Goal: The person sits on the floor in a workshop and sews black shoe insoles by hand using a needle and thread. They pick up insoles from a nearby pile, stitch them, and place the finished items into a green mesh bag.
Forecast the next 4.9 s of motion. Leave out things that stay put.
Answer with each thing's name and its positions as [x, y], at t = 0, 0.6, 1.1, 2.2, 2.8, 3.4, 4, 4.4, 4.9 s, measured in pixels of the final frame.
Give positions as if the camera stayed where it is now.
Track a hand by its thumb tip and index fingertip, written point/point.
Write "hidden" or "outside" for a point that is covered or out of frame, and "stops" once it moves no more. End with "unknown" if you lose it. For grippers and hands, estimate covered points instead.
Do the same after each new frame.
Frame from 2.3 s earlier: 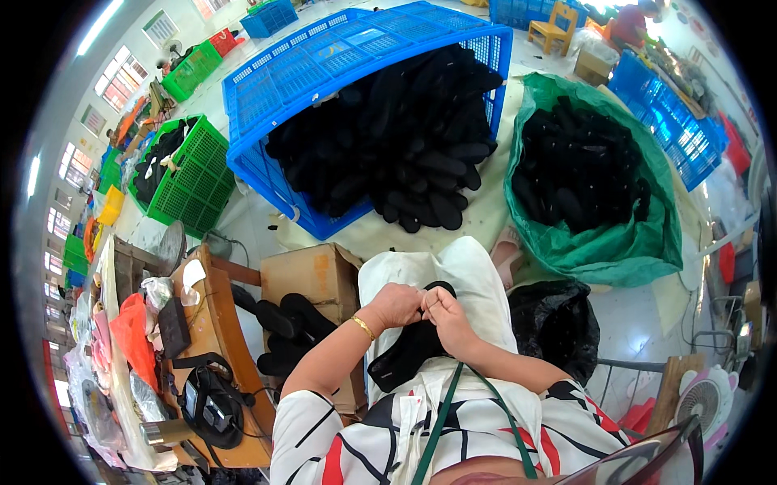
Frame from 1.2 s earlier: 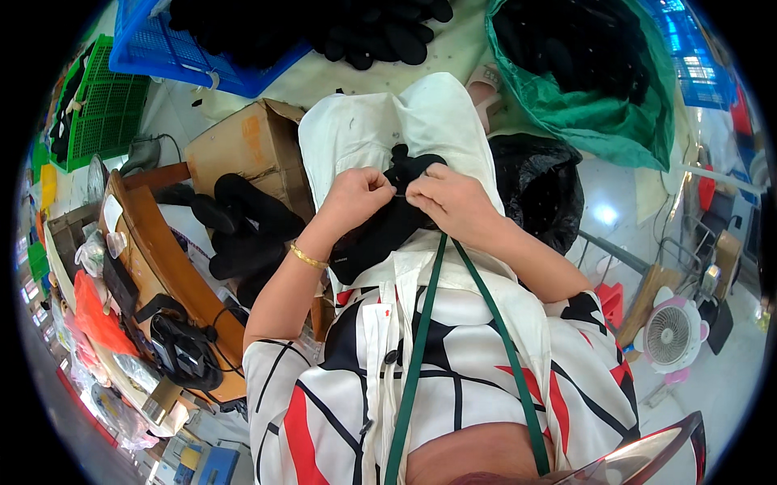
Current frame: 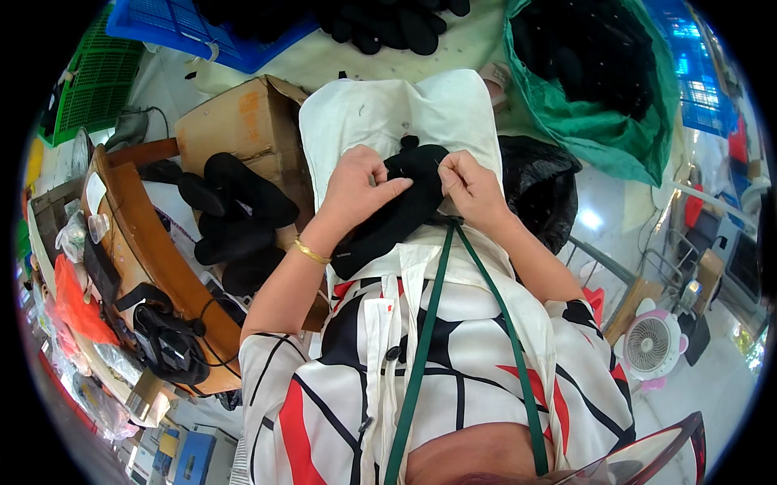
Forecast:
thread snips on green strap: [443, 219] [443, 219] [443, 219] [443, 219] [443, 219] [443, 219] [451, 196] [440, 179] [422, 171]
left hand: [398, 180]/[375, 185] [404, 172]/[388, 159] [409, 183]/[393, 182] [394, 174]/[391, 178] [403, 178]/[398, 174] [402, 168]/[396, 168] stops
right hand: [444, 173]/[446, 172] [441, 187]/[442, 185] [424, 265]/[419, 256] [434, 142]/[432, 148] [424, 153]/[425, 155] [452, 185]/[466, 178] [456, 202]/[461, 189] [442, 190]/[449, 178] [422, 177]/[434, 170]

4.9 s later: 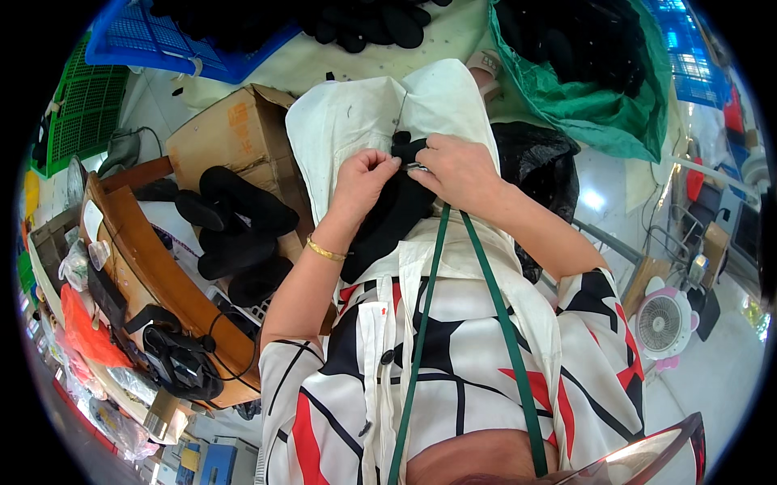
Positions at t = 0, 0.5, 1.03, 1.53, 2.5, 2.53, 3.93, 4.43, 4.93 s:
black fabric shoe: [391, 211] [395, 217] [404, 205] [389, 169] [374, 156] [372, 155] hidden hidden hidden
thread snips on green strap: [418, 167] [429, 213] stops
small black bow with gem: hidden hidden hidden hidden hidden hidden hidden [389, 131] [383, 165]
left hand: [395, 162]/[395, 165] [401, 183]/[398, 183] [403, 194]/[393, 196] [388, 200]/[385, 192] [375, 170]/[372, 162] [371, 164]/[369, 160] [384, 152]/[382, 146] [386, 128]/[380, 127] [363, 158]/[362, 159]
right hand: [418, 174]/[429, 166] [419, 184]/[428, 185] [495, 107]/[492, 106] [424, 171]/[432, 114] [428, 126]/[416, 126] [428, 126]/[414, 127] [524, 117]/[513, 119] [465, 145]/[458, 147] [408, 147]/[399, 155]

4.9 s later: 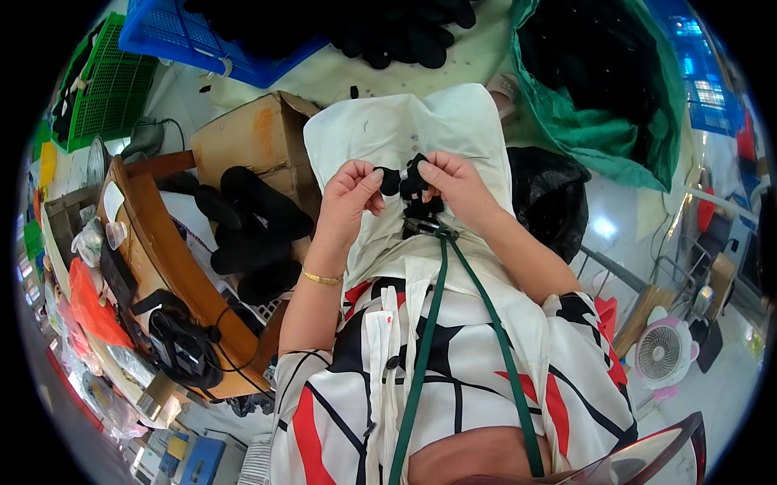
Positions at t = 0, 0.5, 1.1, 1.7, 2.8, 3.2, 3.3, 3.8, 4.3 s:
small black bow with gem: [398, 181] [397, 195] [397, 215] [403, 229] [415, 243] [390, 218] [390, 218] [383, 207] [403, 184]
sewing needle with black thread: hidden [418, 182] [415, 199] [413, 223] hidden hidden hidden [476, 165] [403, 175]
left hand: [379, 173]/[379, 173] [401, 203]/[403, 196] [395, 223]/[396, 208] [402, 236]/[402, 221] [413, 247]/[415, 235] [396, 222]/[392, 211] [399, 221]/[394, 210] [393, 209]/[387, 204] [273, 174]/[249, 180]
right hand: [422, 166]/[414, 172] [418, 194]/[417, 188] [431, 200]/[424, 199] [439, 221]/[420, 220] [425, 237]/[410, 214] [415, 220]/[408, 209] [415, 229]/[408, 222] [477, 161]/[475, 158] [408, 183]/[409, 183]

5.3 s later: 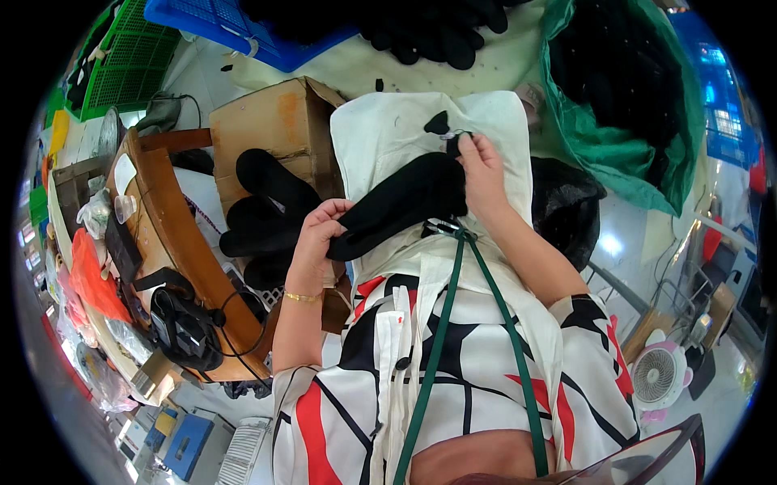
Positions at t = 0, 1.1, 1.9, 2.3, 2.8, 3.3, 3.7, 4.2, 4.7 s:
black fabric shoe: [398, 204] [382, 203] [377, 192] stops
small black bow with gem: [449, 133] [420, 139] hidden hidden hidden hidden hidden hidden hidden
sewing needle with black thread: [465, 132] [435, 129] [404, 186] [445, 186] [398, 192] [404, 196] stops
left hand: [338, 229]/[351, 204] [395, 224]/[380, 206] [387, 193]/[386, 192] [378, 185]/[375, 183] [383, 191]/[382, 188] [390, 195]/[390, 190] stops
right hand: [464, 136]/[455, 136] [437, 141]/[430, 143] [411, 208]/[411, 205] [451, 186]/[445, 189] [417, 202]/[413, 199] stops

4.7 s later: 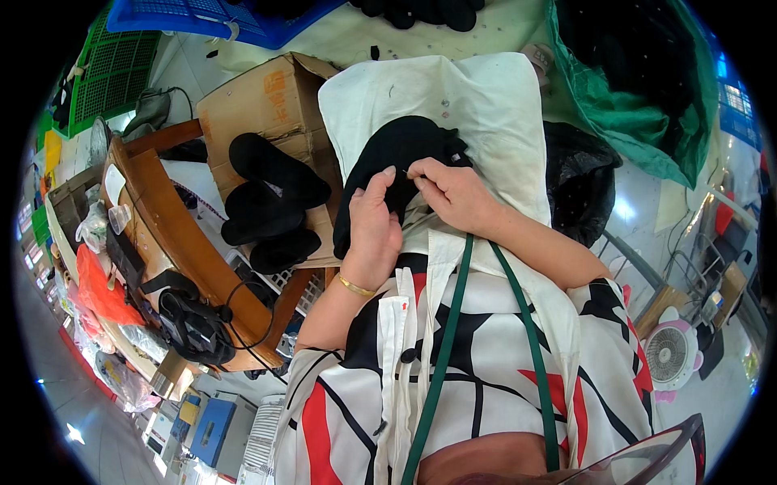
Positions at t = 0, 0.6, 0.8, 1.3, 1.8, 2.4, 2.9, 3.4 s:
black fabric shoe: [376, 175] [379, 178] [378, 178] [458, 150] [454, 151] [446, 143] stops
small black bow with gem: hidden [409, 193] [407, 186] [458, 178] [444, 190] stops
sewing needle with black thread: [409, 175] [402, 164] [429, 161] [494, 159] [556, 152] [465, 164] [460, 185] [459, 184]
left hand: [391, 169]/[384, 170] [411, 176]/[414, 172] [429, 184]/[424, 182] [467, 179]/[463, 161] [459, 194]/[446, 185] [440, 175]/[444, 181] [439, 174]/[444, 182] [446, 176]/[450, 179]
right hand: [420, 182]/[416, 175] [421, 173]/[422, 161] [433, 171]/[435, 163] [502, 143]/[493, 154] [562, 143]/[556, 144] [477, 180]/[473, 173] [476, 194]/[470, 187] [477, 194]/[472, 188]

